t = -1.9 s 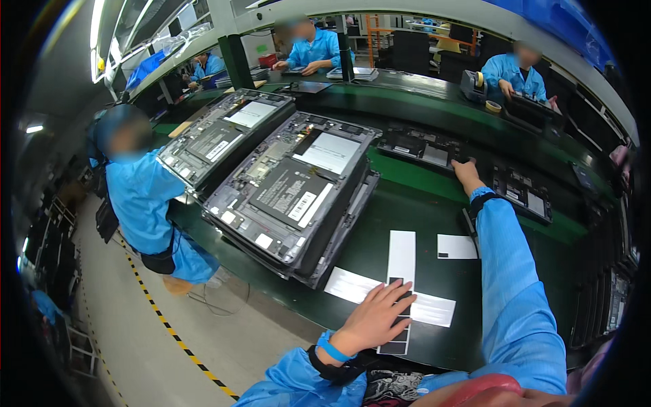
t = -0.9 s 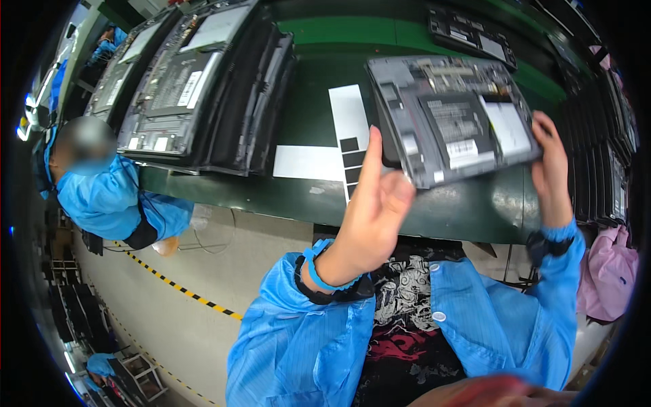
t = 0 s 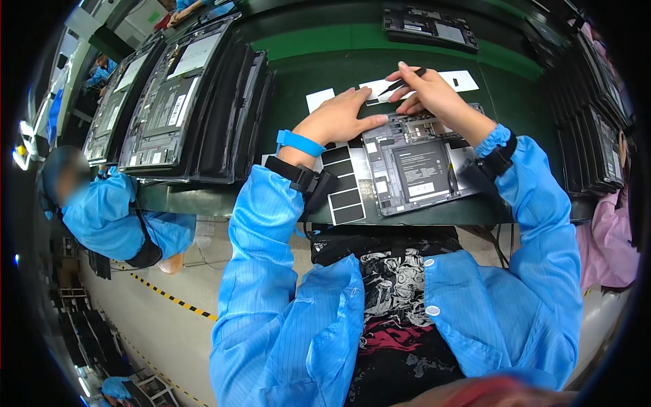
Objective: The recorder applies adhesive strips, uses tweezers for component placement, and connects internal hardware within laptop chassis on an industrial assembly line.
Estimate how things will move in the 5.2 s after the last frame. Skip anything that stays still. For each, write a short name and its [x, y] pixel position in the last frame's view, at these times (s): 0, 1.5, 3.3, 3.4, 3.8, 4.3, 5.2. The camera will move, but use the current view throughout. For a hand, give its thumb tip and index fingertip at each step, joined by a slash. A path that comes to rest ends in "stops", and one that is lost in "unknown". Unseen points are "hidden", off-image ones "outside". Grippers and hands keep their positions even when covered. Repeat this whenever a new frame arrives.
black tweezers: [403, 81] [480, 102] [465, 106] [465, 106] hidden hidden hidden
nearly empty white backing strip: [419, 86] [419, 86] [419, 86] [419, 86] [419, 86] [450, 87] hidden
left hand: [385, 119]/[366, 89] [406, 98]/[388, 89] [430, 120]/[409, 124] [430, 121]/[409, 124] [424, 125]/[403, 126] [340, 183]/[333, 155] [333, 182]/[328, 154]
right hand: [400, 65]/[390, 81] [476, 93]/[469, 96] [456, 103]/[455, 105] [456, 103]/[455, 106] [505, 66]/[488, 70] [507, 103]/[506, 96] [493, 215]/[495, 218]

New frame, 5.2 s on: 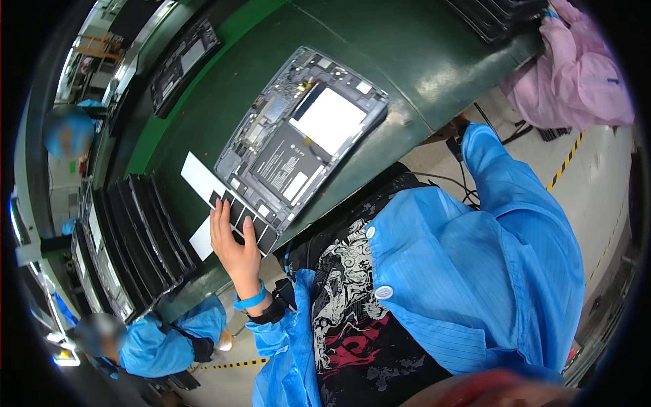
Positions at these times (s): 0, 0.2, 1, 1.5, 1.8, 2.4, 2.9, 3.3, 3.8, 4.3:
black tweezers: hidden hidden [205, 156] [217, 152] [215, 155] [269, 84] [270, 92] [270, 92] [257, 86] [215, 153]
left hand: [247, 220]/[226, 202] [251, 214]/[230, 197] [245, 193]/[215, 189] [248, 193]/[215, 190] [250, 192]/[216, 189] [260, 199]/[234, 182] [300, 202]/[277, 171] [297, 175]/[261, 151] [288, 169]/[256, 145] [252, 197]/[219, 191]
right hand: [450, 109]/[454, 110] [465, 130]/[465, 130] [196, 167]/[209, 161] [210, 164]/[219, 155] [208, 166]/[212, 161] [256, 87]/[262, 88] [257, 94]/[264, 97] [258, 96]/[265, 97] [241, 85]/[247, 89] [209, 164]/[217, 156]

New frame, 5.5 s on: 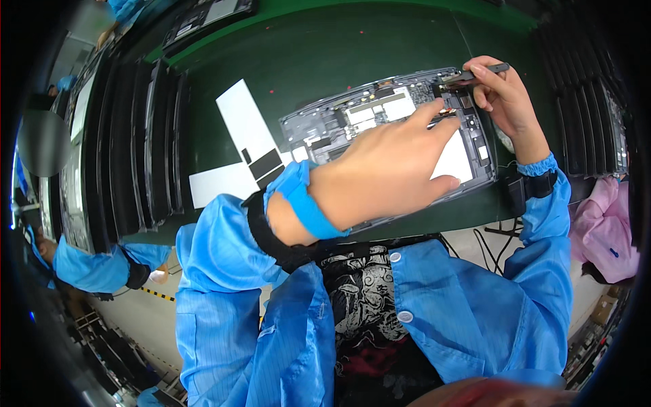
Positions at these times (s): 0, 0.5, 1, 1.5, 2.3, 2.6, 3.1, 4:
open laptop chassis: [387, 142] [387, 142] [387, 142] [387, 142] [389, 151] [372, 42] outside outside
left hand: [448, 177]/[448, 127] [443, 196]/[441, 161] [444, 194]/[442, 165] [440, 184]/[446, 129] [341, 243]/[301, 176] [306, 189]/[268, 124] [306, 189]/[292, 156] [301, 191]/[292, 167]
right hand: [474, 66]/[463, 66] [469, 77]/[462, 78] [469, 74]/[461, 74] [467, 77]/[458, 76] [475, 152]/[482, 119] [469, 28]/[466, 13] outside outside

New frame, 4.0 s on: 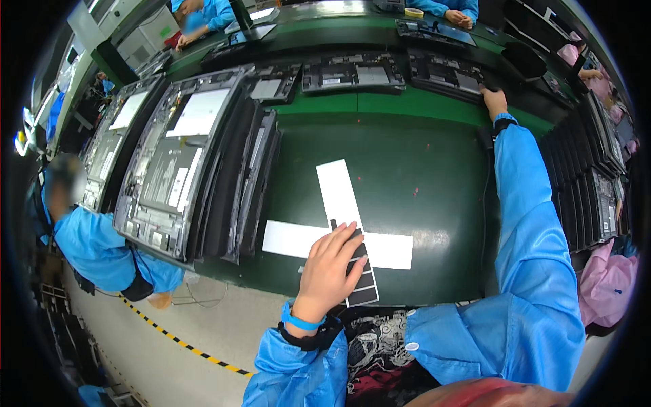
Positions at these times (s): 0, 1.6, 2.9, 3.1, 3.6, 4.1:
open laptop chassis: [450, 75] [450, 217] stops
full strip of black adhesive pads: hidden hidden hidden [513, 158] [455, 145] [445, 137]
left hand: [363, 258]/[361, 237] [401, 253]/[392, 220] [404, 256]/[397, 222] [401, 256]/[392, 229] [411, 173]/[413, 178] [403, 141]/[396, 120]

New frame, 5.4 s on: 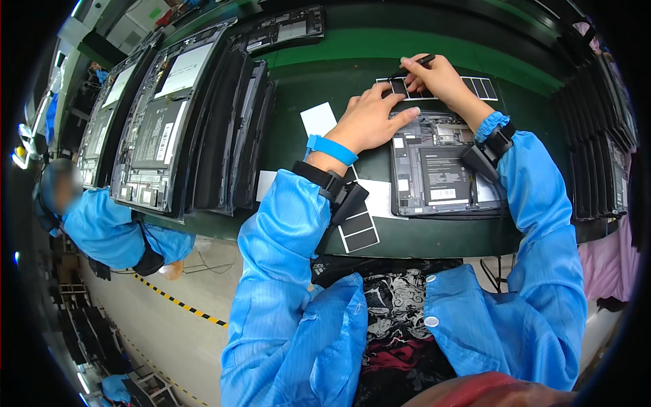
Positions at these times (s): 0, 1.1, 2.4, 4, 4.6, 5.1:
black tweezers: [411, 67] [412, 70] [497, 112] [491, 118] [502, 108] [444, 180]
left hand: [413, 114]/[401, 97] [412, 116]/[393, 92] [449, 105]/[439, 111] [453, 121]/[434, 123] [459, 123]/[433, 133] [348, 227]/[333, 198]
right hand: [403, 57]/[404, 70] [405, 63]/[404, 68] [497, 104]/[490, 102] [488, 113]/[484, 114] [505, 103]/[496, 100] [433, 180]/[427, 170]

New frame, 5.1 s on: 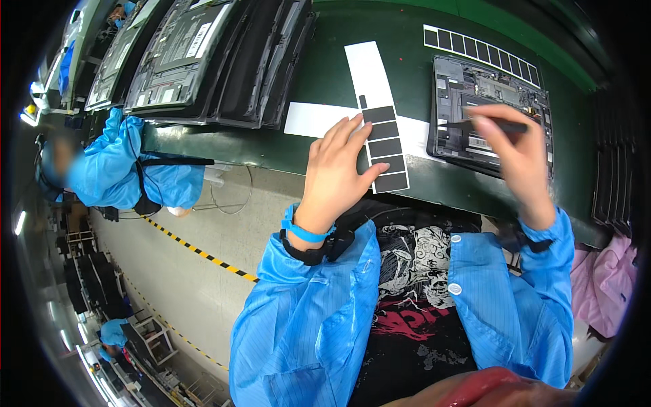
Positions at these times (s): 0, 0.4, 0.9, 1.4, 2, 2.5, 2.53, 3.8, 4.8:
black tweezers: [486, 125] [404, 85] [408, 79] [516, 78] [511, 85] [511, 84] [512, 84] [434, 113] [433, 115]
left hand: [378, 162]/[367, 129] [385, 135]/[358, 80] [388, 140]/[360, 76] [448, 136]/[456, 103] [461, 142]/[477, 117] [461, 144]/[475, 118] [462, 144]/[476, 117] [392, 165]/[387, 121] [394, 166]/[390, 122]
right hand: [476, 122]/[470, 113] [394, 82]/[396, 80] [398, 76]/[392, 71] [511, 71]/[502, 66] [512, 78]/[503, 77] [512, 77]/[502, 74] [512, 77]/[502, 74] [422, 106]/[424, 106] [418, 113]/[423, 111]

